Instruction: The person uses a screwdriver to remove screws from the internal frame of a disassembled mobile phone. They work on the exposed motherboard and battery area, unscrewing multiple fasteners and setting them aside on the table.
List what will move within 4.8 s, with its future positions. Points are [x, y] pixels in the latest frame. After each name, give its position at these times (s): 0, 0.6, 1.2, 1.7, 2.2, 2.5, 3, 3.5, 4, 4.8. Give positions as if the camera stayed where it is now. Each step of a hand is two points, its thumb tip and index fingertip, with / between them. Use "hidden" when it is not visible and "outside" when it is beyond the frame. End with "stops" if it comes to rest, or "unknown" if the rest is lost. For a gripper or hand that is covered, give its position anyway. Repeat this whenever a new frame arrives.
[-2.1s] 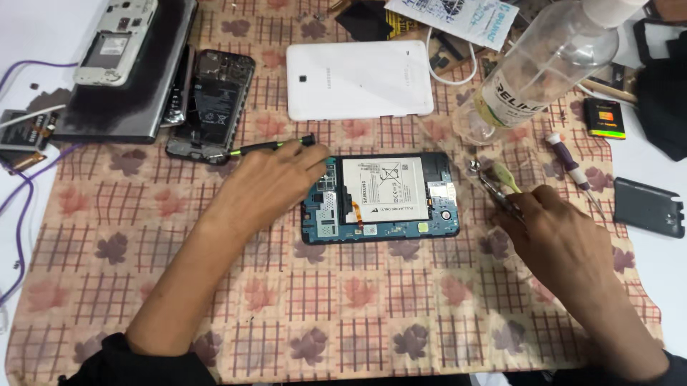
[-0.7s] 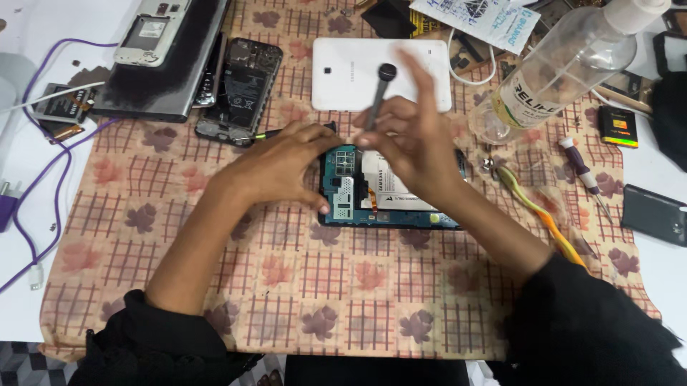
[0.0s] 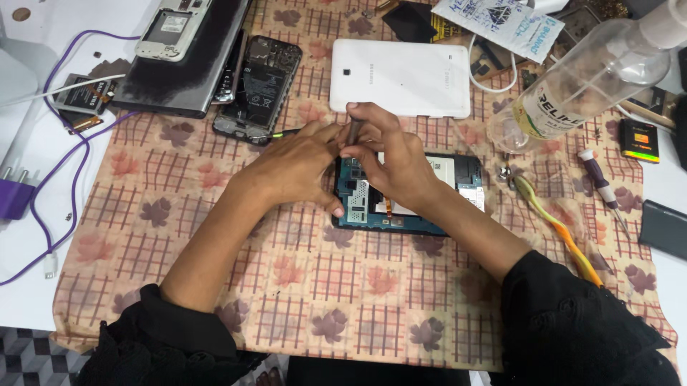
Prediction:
silver precision screwdriver: [353, 132] [350, 126] [364, 117] [351, 118] [349, 129] [356, 117] [352, 124] [349, 120] [369, 113] [634, 190]
green and black screwdriver: [288, 132] [288, 132] [288, 132] [288, 132] [288, 132] [288, 132] [288, 132] [306, 132] [324, 132] [362, 126]
left hand: [332, 223]/[344, 149] [335, 221]/[342, 147] [332, 226]/[344, 147] [332, 226]/[349, 145] [333, 224]/[345, 156] [333, 224]/[343, 141] [334, 223]/[339, 152] [321, 163]/[330, 152] [303, 148]/[311, 119] [337, 140]/[331, 124]
right hand: [346, 147]/[355, 103] [346, 136]/[350, 99] [357, 136]/[370, 92] [349, 142]/[362, 84] [340, 150]/[355, 100] [355, 137]/[364, 88] [340, 143]/[356, 92] [349, 138]/[353, 91] [360, 122]/[374, 81] [623, 188]/[661, 199]

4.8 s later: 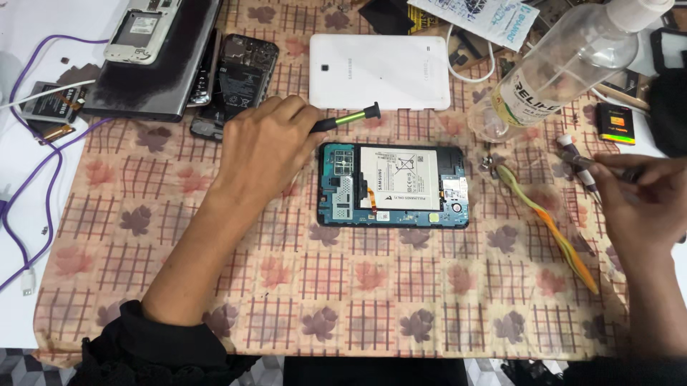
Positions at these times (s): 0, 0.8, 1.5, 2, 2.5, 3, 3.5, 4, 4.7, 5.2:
silver precision screwdriver: [612, 172] [561, 182] stops
green and black screwdriver: [341, 120] [370, 122] [331, 111] [330, 108] [330, 108] [330, 108] [328, 113] [319, 111] [317, 118] [300, 120]
left hand: [316, 135]/[310, 120] [360, 152]/[356, 134] [340, 140]/[322, 126] [338, 140]/[322, 126] [337, 141]/[321, 126] [340, 138]/[323, 124] [316, 182]/[317, 133] [308, 227]/[314, 144] [308, 223]/[324, 128] [313, 224]/[312, 159]
right hand: [602, 170]/[639, 179] [442, 161]/[472, 104] [325, 109]/[335, 77] [326, 107]/[334, 77] [325, 107]/[333, 79] [325, 109]/[333, 79] [319, 137]/[329, 79] [322, 142]/[334, 79] [326, 129]/[325, 79] [318, 128]/[296, 85]

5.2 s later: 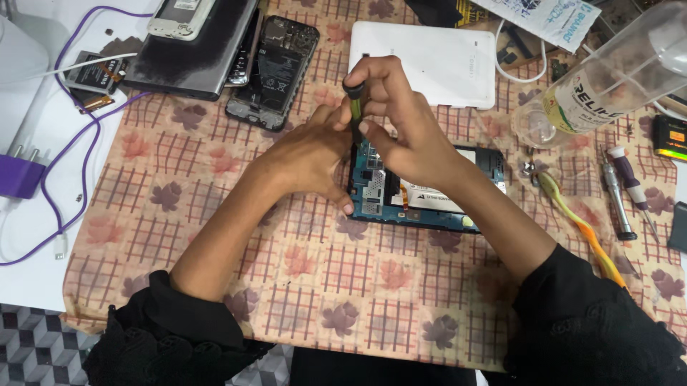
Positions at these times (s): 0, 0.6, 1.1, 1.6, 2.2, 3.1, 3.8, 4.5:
green and black screwdriver: [355, 113] [356, 107] [361, 105] [365, 107] [367, 105] [379, 121] [372, 114] [367, 114]
left hand: [343, 219]/[347, 152] [338, 215]/[347, 135] [341, 217]/[349, 122] [345, 192]/[360, 130] [355, 201]/[363, 127] [348, 215]/[355, 125] [344, 212]/[354, 125] [356, 227]/[350, 100]
right hand: [363, 122]/[349, 75] [345, 118]/[355, 65] [358, 110]/[365, 68] [361, 118]/[367, 69] [355, 119]/[377, 69] [371, 135]/[390, 93] [375, 127]/[383, 83] [369, 133]/[378, 78]

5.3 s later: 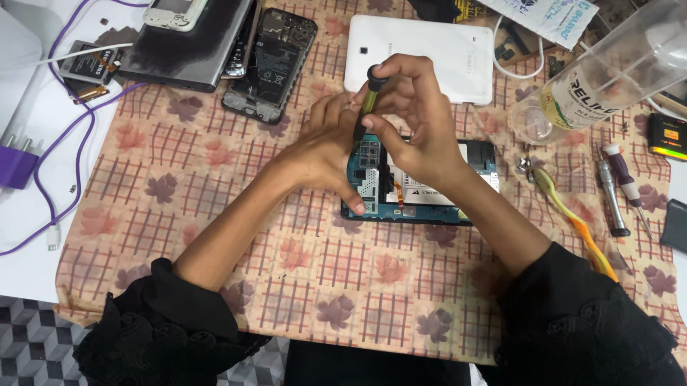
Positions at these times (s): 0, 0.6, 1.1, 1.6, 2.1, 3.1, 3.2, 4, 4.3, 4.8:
green and black screwdriver: [368, 105] [360, 111] [357, 116] [354, 113] [349, 117] [350, 106] [351, 111] [352, 104] [353, 104] [347, 107]
left hand: [357, 218]/[353, 92] [357, 206]/[350, 100] [338, 161]/[346, 128] [348, 152]/[345, 123] [342, 157]/[336, 134] [346, 157]/[346, 121] [344, 156]/[346, 121] [345, 156]/[343, 123] [344, 156]/[347, 116] [340, 155]/[336, 127]
right hand: [363, 121]/[381, 76] [352, 127]/[368, 78] [350, 133]/[364, 83] [344, 134]/[355, 79] [337, 135]/[345, 82] [348, 123]/[345, 72] [352, 127]/[348, 73] [354, 118]/[353, 69] [361, 118]/[352, 67] [348, 123]/[345, 73]

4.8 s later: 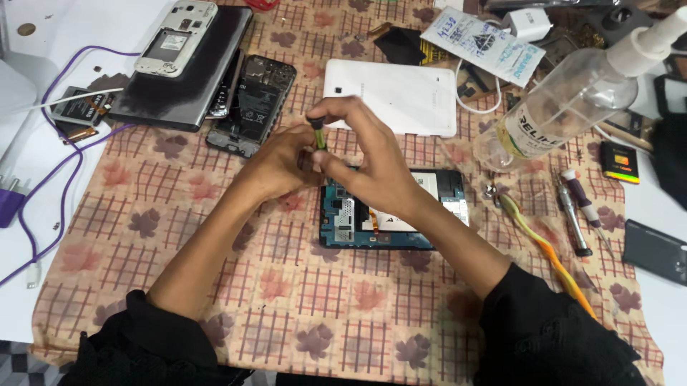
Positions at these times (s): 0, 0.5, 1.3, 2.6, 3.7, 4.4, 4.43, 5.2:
green and black screwdriver: [320, 143] [322, 141] [326, 140] [364, 115] [351, 124] [346, 133] [343, 134] [334, 142]
left hand: [319, 185]/[314, 159] [322, 185]/[325, 145] [321, 186]/[319, 154] [316, 182]/[332, 165] [315, 175]/[328, 159] [329, 202]/[322, 170] [329, 203]/[324, 170] [329, 202]/[317, 183]
right hand: [321, 156]/[316, 113] [325, 155]/[320, 113] [325, 151]/[320, 110] [362, 116]/[372, 75] [350, 127]/[358, 93] [340, 154]/[359, 97] [339, 156]/[356, 100] [326, 164]/[343, 116]

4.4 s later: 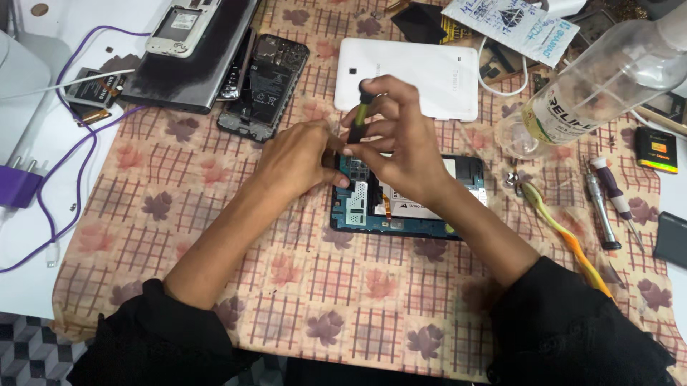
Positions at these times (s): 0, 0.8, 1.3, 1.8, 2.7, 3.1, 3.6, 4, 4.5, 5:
green and black screwdriver: [360, 119] [350, 127] [349, 131] [350, 131] [352, 128] [351, 127] [423, 73] [424, 70] [425, 69] [429, 67]
left hand: [343, 191]/[338, 157] [343, 190]/[332, 171] [344, 190]/[336, 172] [346, 193]/[339, 164] [337, 180]/[340, 162] [333, 169]/[335, 166] [332, 169]/[349, 140] [322, 163]/[352, 138] [323, 162]/[357, 134] [326, 162]/[359, 141]
right hand: [354, 143]/[374, 82] [341, 150]/[360, 99] [355, 141]/[355, 100] [372, 143]/[359, 102] [360, 146]/[357, 92] [348, 146]/[357, 97] [408, 84]/[460, 33] [414, 80]/[469, 28] [416, 76]/[469, 26] [421, 76]/[482, 12]

